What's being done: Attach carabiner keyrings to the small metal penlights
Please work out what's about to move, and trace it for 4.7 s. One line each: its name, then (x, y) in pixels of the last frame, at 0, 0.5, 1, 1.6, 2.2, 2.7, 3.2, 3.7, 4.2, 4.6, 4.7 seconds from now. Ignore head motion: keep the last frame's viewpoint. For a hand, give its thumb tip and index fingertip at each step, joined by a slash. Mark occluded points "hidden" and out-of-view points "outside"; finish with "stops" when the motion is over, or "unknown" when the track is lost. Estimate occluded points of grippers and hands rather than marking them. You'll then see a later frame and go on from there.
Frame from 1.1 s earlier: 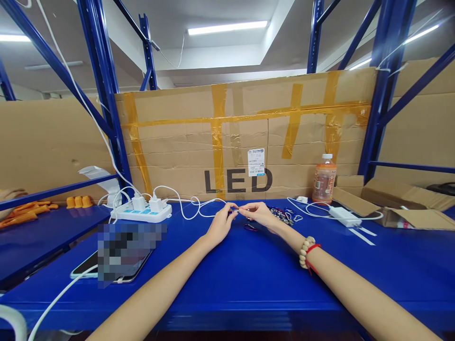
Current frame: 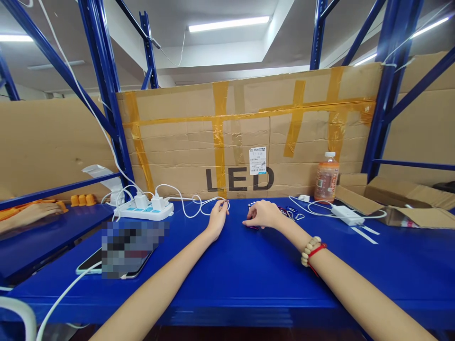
purple metal penlight: (253, 227) (244, 221) (244, 212) (242, 214) (241, 216) (245, 203) (241, 204) (242, 206) (241, 208) (241, 213) (241, 215)
left hand: (227, 202)/(229, 203) (231, 211)/(227, 211) (235, 208)/(229, 212) stops
right hand: (244, 223)/(250, 221) (247, 225)/(242, 223) (242, 211)/(239, 214) (237, 216)/(236, 218) (239, 217)/(240, 219) (243, 203)/(241, 205) (241, 203)/(238, 203) (239, 205)/(235, 204) (238, 207)/(234, 205) (239, 214)/(235, 214) (241, 217)/(235, 217)

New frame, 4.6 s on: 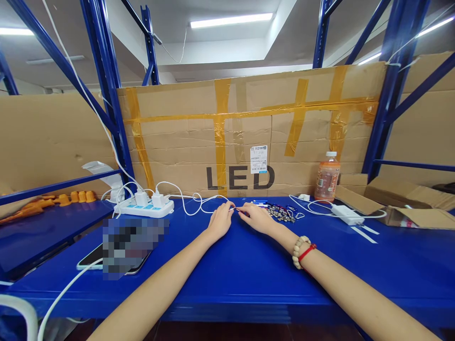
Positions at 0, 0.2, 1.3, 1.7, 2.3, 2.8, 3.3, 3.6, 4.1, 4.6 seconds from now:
purple metal penlight: (242, 211) (242, 214) (204, 208) (212, 213) stops
black metal penlight: hidden hidden (252, 215) (243, 215) (244, 220) stops
left hand: (232, 210)/(236, 208) (231, 212)/(236, 211) (220, 209)/(224, 204) (238, 221)/(243, 213) (237, 219)/(242, 218) (245, 221)/(248, 219) stops
right hand: (240, 212)/(236, 212) (242, 215)/(236, 215) (254, 216)/(251, 214) (246, 219)/(243, 214) (261, 201)/(255, 195) (271, 208)/(270, 207) (270, 210)/(270, 209) (264, 211)/(268, 210) (270, 213)/(269, 211) (263, 206)/(263, 204)

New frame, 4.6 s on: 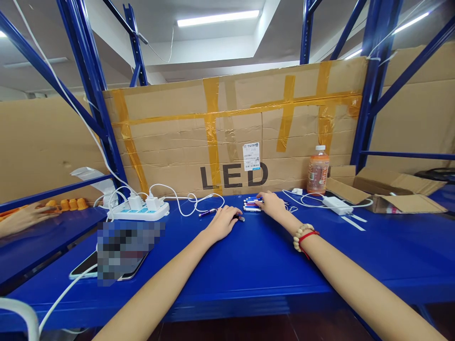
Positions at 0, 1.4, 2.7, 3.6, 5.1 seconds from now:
black metal penlight: (239, 218) (239, 218) (239, 218) (238, 219) (230, 207)
left hand: (238, 218)/(243, 216) (237, 218)/(243, 215) (237, 218)/(243, 216) (239, 218)/(242, 220) (231, 209)/(233, 208)
right hand: (257, 202)/(257, 200) (258, 211)/(257, 203) (257, 201)/(260, 207) (268, 209)/(265, 208) (269, 206)/(267, 206)

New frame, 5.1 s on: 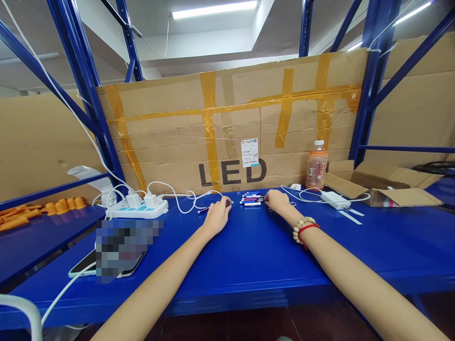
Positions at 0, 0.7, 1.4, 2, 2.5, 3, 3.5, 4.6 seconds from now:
blue metal penlight: hidden (255, 197) (242, 200) (242, 203) (252, 194) (252, 196) hidden hidden
right hand: (268, 202)/(266, 202) (266, 201)/(266, 202) (234, 202)/(232, 201) (234, 206)/(233, 206) (251, 193)/(249, 192) (266, 202)/(267, 202) (266, 203)/(265, 201) (234, 203)/(234, 202)

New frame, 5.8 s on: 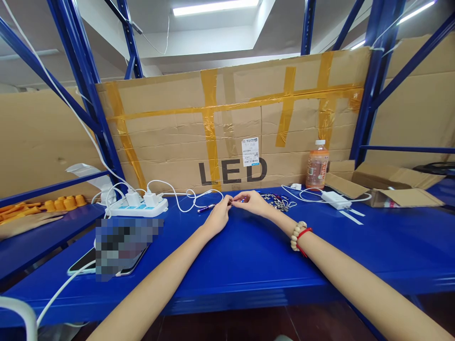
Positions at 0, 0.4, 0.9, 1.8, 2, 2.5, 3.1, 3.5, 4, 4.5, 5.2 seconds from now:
violet metal penlight: hidden hidden hidden (253, 199) (253, 199) (253, 199) (253, 199) (242, 197) (242, 199) (251, 195) hidden
right hand: (233, 202)/(232, 201) (235, 206)/(233, 206) (237, 205)/(235, 206) (267, 203)/(268, 201) (269, 203)/(267, 201) (269, 200)/(265, 197) (271, 199)/(266, 199) (236, 198)/(231, 194) (234, 199)/(228, 195) (259, 191)/(256, 187) (275, 197)/(270, 198)

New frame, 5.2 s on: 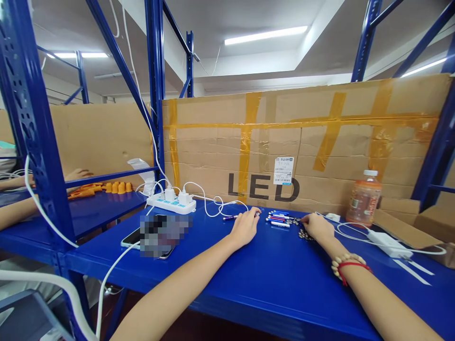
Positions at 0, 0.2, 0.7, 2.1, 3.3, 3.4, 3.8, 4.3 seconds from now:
silver carabiner keyring: hidden hidden (301, 221) (262, 212) (261, 212) (260, 212) (262, 213) (263, 215)
right hand: (307, 223)/(300, 222) (305, 222)/(300, 222) (302, 217)/(299, 218) (262, 213)/(260, 211) (263, 212)/(258, 209) (263, 213)/(259, 209) (264, 213)/(260, 212) (265, 218)/(261, 215)

